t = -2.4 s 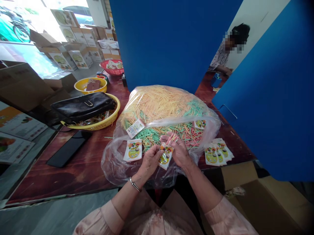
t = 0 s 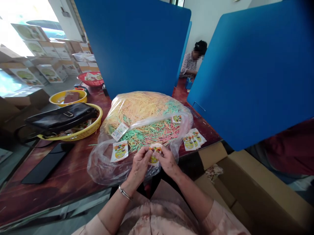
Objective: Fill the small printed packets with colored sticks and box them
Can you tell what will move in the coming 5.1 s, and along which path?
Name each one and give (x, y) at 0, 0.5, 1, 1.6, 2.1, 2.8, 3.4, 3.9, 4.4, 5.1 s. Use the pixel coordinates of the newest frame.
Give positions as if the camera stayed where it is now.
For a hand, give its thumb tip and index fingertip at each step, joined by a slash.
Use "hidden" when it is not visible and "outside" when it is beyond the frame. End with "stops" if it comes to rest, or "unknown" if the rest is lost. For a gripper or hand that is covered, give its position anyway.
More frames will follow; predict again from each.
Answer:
small printed packet: (156, 155) (186, 139) (190, 134) stops
small printed packet: (120, 151) (120, 151) (121, 151) (120, 152) (119, 152) (118, 148) (129, 148) (145, 151) (152, 153) (149, 152)
bunch of colored sticks: hidden hidden hidden hidden hidden hidden hidden (170, 126) (161, 129) (150, 136)
left hand: (154, 152)/(153, 152) (129, 151)/(127, 151) (116, 151)/(116, 151) (115, 152)/(115, 151) (110, 150)/(112, 149) (112, 148)/(113, 147) (127, 145)/(126, 145) (143, 147)/(141, 150) (148, 149)/(147, 155) (146, 147)/(148, 148)
right hand: (155, 152)/(154, 146) (187, 141)/(186, 140) (178, 136)/(174, 135) (175, 135)/(171, 135) (177, 137)/(171, 135) (173, 138)/(170, 137) (174, 136)/(171, 135) (170, 127)/(169, 129) (160, 127)/(159, 129) (151, 137)/(148, 133)

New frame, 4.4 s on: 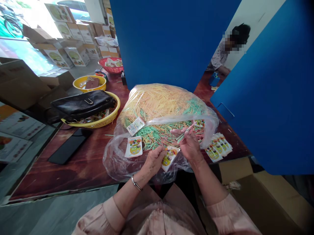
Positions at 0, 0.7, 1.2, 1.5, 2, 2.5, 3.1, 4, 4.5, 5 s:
small printed packet: (169, 158) (167, 156) (159, 144) (159, 155) (171, 159) (210, 154) (215, 154) stops
small printed packet: (135, 147) (135, 147) (135, 147) (135, 147) (135, 147) (135, 147) (135, 147) (134, 148) (133, 149) (150, 148)
bunch of colored sticks: (185, 134) (171, 140) hidden hidden hidden hidden hidden hidden hidden hidden
left hand: (166, 152)/(164, 158) (165, 150)/(166, 151) (157, 141)/(156, 143) (156, 150)/(155, 153) (169, 155)/(168, 158) (187, 173)/(191, 168) (176, 164)/(180, 161) (127, 148)/(129, 147) (126, 144)/(128, 145) (148, 145)/(146, 148)
right hand: (185, 132)/(182, 133) (172, 141)/(169, 135) (172, 142)/(169, 140) (169, 148)/(168, 149) (176, 148)/(176, 145) (210, 149)/(205, 147) (185, 135)/(181, 135) (169, 140)/(168, 139) (170, 138)/(168, 139) (175, 133)/(172, 133)

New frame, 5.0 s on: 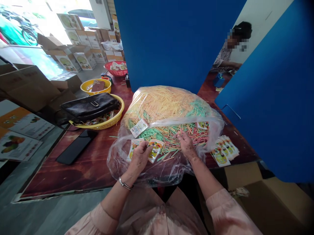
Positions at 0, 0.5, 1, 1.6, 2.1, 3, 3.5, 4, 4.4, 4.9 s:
small printed packet: (154, 150) (165, 155) (164, 154) (166, 156) (167, 154) (168, 149) (175, 148) (219, 151) (221, 156) (221, 156)
left hand: (152, 146)/(150, 150) (164, 150)/(162, 153) (165, 152)/(162, 152) (163, 153)/(163, 157) (165, 153)/(164, 158) (169, 146)/(168, 146) (170, 145)/(169, 142) (138, 148)/(138, 146) (137, 150)/(133, 149) (132, 150)/(132, 150)
right hand: (179, 135)/(176, 135) (178, 134)/(175, 135) (176, 134)/(175, 134) (183, 131)/(181, 132) (179, 134)/(177, 134) (179, 131)/(178, 126) (176, 145)/(175, 138) (216, 142)/(215, 138) (160, 138)/(158, 138) (160, 138)/(158, 137)

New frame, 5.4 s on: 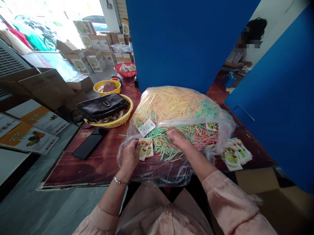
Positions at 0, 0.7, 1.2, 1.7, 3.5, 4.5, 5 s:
small printed packet: (142, 149) (160, 153) (171, 154) (171, 155) (215, 153) (229, 161) (229, 161)
bunch of green sticks: hidden (175, 133) (185, 131) (182, 136) hidden hidden hidden
left hand: (141, 146)/(142, 146) (158, 148)/(156, 151) (167, 150)/(166, 155) (168, 150)/(168, 153) (164, 146)/(163, 147) unknown
right hand: (170, 137)/(168, 137) (173, 135)/(172, 136) (182, 130)/(182, 130) (181, 135)/(179, 136) (226, 150)/(223, 144) (164, 142)/(164, 141) (166, 141)/(165, 142)

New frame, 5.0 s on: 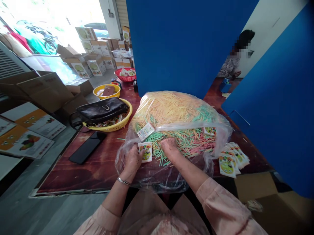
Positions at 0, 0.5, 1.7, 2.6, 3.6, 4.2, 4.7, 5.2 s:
small printed packet: (145, 153) (146, 153) (168, 158) (171, 160) (228, 166) (223, 164) stops
bunch of colored sticks: hidden hidden (182, 136) (171, 148) hidden hidden hidden hidden
left hand: (143, 151)/(141, 150) (139, 150)/(142, 149) (166, 154)/(164, 159) (170, 153)/(168, 155) (157, 152)/(157, 153) (144, 151)/(139, 151) (144, 152)/(140, 150) (139, 150)/(141, 149)
right hand: (165, 145)/(164, 146) (166, 147)/(165, 146) (180, 137)/(178, 137) (175, 146)/(167, 141) (232, 162)/(230, 160) (174, 144)/(172, 141) (168, 146)/(168, 143) (172, 140)/(172, 143)

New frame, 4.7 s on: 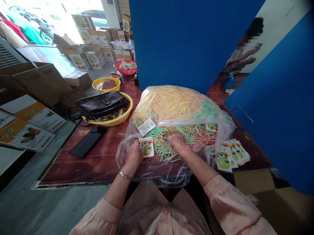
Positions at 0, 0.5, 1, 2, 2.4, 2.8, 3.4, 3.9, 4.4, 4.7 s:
small printed packet: (146, 148) (148, 148) (164, 148) (172, 156) (173, 152) (227, 155) (224, 161) stops
bunch of colored sticks: hidden (176, 136) (184, 130) (177, 137) hidden hidden hidden hidden hidden hidden
left hand: (145, 147)/(141, 145) (140, 145)/(142, 144) (161, 146)/(161, 150) (170, 149)/(168, 151) (172, 148)/(170, 147) (162, 147)/(161, 147) (143, 147)/(138, 148) (145, 147)/(142, 146) (143, 146)/(144, 144) (143, 145)/(145, 145)
right hand: (169, 141)/(168, 139) (173, 136)/(173, 138) (182, 130)/(180, 130) (175, 139)/(174, 132) (175, 146)/(174, 137) (228, 153)/(226, 148) (175, 140)/(173, 139) (171, 142)/(170, 142) stops

